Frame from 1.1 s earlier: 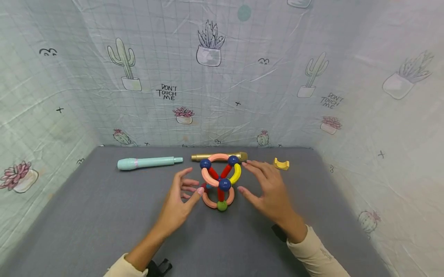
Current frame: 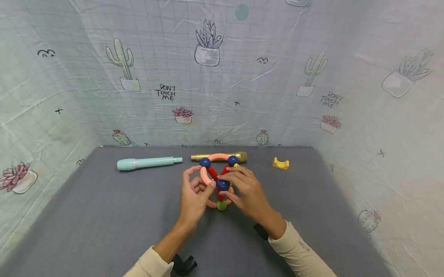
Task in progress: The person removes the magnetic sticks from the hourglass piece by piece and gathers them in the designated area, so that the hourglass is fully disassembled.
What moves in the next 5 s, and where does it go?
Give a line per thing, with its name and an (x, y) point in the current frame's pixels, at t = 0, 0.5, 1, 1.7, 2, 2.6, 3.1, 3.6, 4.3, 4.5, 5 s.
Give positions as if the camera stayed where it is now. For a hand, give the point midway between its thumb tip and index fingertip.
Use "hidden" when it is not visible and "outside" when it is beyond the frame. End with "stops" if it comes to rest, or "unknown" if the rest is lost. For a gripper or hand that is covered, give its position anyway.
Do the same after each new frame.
pink curved magnetic stick: (205, 177) (199, 179) (186, 187) (127, 205) (110, 215) (102, 218) stops
left hand: (206, 174) (202, 177) (190, 186) (130, 205) (112, 215) (104, 215) (143, 193) (213, 188) (226, 185) (225, 184) (220, 177)
right hand: (218, 188) (218, 187) (217, 187) (217, 187) (218, 187) (220, 186) (227, 184) stops

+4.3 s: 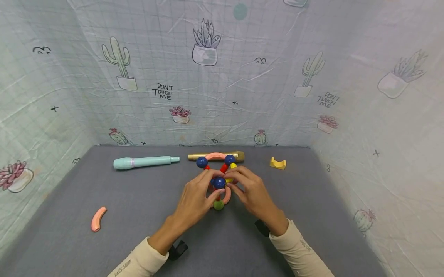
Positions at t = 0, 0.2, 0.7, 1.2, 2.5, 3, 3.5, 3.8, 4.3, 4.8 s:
dark blue magnetic ball: (219, 182) (219, 182) (215, 179) (195, 176) (151, 172) (153, 174) stops
left hand: (223, 185) (222, 184) (217, 177) (196, 175) (153, 170) (164, 160) (199, 155) (208, 155) stops
right hand: (224, 183) (223, 183) (222, 183) (222, 183) (222, 184) (222, 184) (222, 185) (221, 186) (214, 188) (216, 188)

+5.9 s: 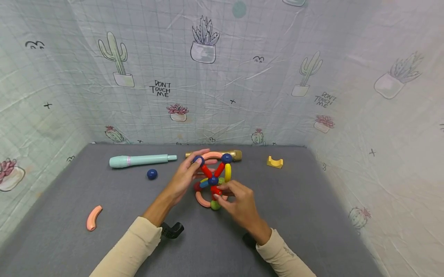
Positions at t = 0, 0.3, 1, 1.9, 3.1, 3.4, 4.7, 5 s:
short red magnetic stick: (216, 191) (221, 189) (272, 192) (299, 203) stops
left hand: (204, 155) (204, 154) (204, 154) (205, 154) (204, 154) (202, 153) (226, 170) (223, 172)
right hand: (215, 194) (221, 191) (271, 188) (295, 197) (219, 151) stops

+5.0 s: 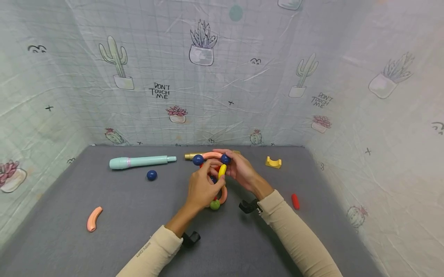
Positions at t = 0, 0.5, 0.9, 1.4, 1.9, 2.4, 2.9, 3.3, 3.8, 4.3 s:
yellow curved magnetic stick: (222, 172) (212, 186) (178, 193) (126, 201) (113, 211) stops
left hand: (222, 172) (213, 182) (178, 188) (125, 196) (112, 205) (131, 188) (186, 166) (200, 161) (198, 163) (196, 163)
right hand: (217, 151) (217, 151) (217, 151) (217, 151) (216, 151) (210, 154) stops

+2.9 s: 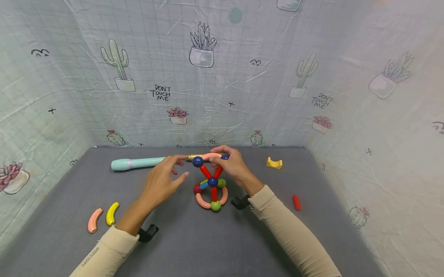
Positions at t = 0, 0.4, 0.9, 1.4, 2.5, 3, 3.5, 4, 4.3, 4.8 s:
dark blue magnetic ball: (198, 162) (198, 161) (196, 163) (195, 164) (139, 173) (140, 174) stops
left hand: (186, 166) (200, 162) (198, 163) (197, 164) (139, 174) (140, 174) (170, 160) (207, 157) (208, 157) (205, 152)
right hand: (208, 156) (207, 156) (208, 154) (208, 153) (209, 153) (211, 153) (213, 151) (214, 149) (217, 152) (217, 158)

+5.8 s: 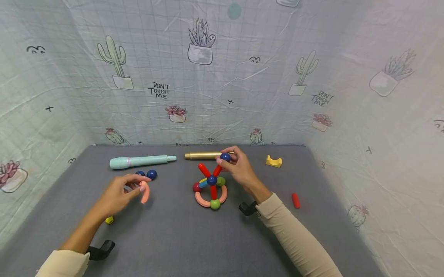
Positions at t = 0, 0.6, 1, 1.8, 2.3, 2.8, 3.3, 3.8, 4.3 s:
pink curved magnetic stick: (146, 192) (126, 211) (124, 211) stops
dark blue magnetic ball: (225, 158) (225, 159) (226, 158) (223, 156) (221, 156) (220, 154) (185, 146) (137, 158) (125, 173)
left hand: (146, 185) (129, 201) (130, 197) (205, 163) (218, 156) (219, 155) (184, 148) (137, 159) (125, 174)
right hand: (218, 157) (220, 159) (220, 159) (220, 157) (218, 157) (219, 156) (217, 160) (214, 164) (213, 168)

